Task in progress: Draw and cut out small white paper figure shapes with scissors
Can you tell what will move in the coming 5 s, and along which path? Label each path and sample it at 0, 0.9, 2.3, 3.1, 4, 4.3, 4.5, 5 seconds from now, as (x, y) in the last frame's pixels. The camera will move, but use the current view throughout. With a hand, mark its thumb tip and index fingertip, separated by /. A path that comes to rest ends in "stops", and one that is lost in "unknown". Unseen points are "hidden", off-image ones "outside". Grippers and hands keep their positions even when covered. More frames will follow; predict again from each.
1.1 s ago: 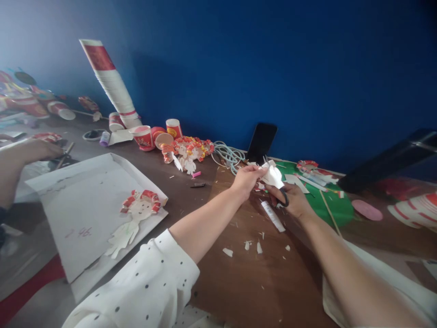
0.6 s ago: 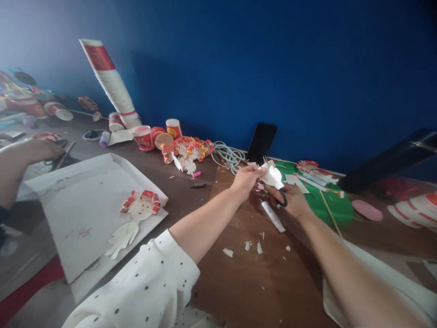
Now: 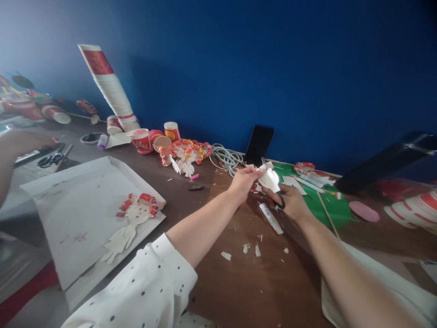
white paper figure cutout: (269, 179) (265, 181) (259, 182) (258, 183) (255, 183) stops
right hand: (262, 189)/(273, 202) (262, 191)/(272, 201) (264, 191)/(268, 199) (265, 190)/(267, 199) (265, 191)/(262, 192) (264, 191)/(263, 197) (264, 192)/(265, 198) (266, 191)/(263, 194)

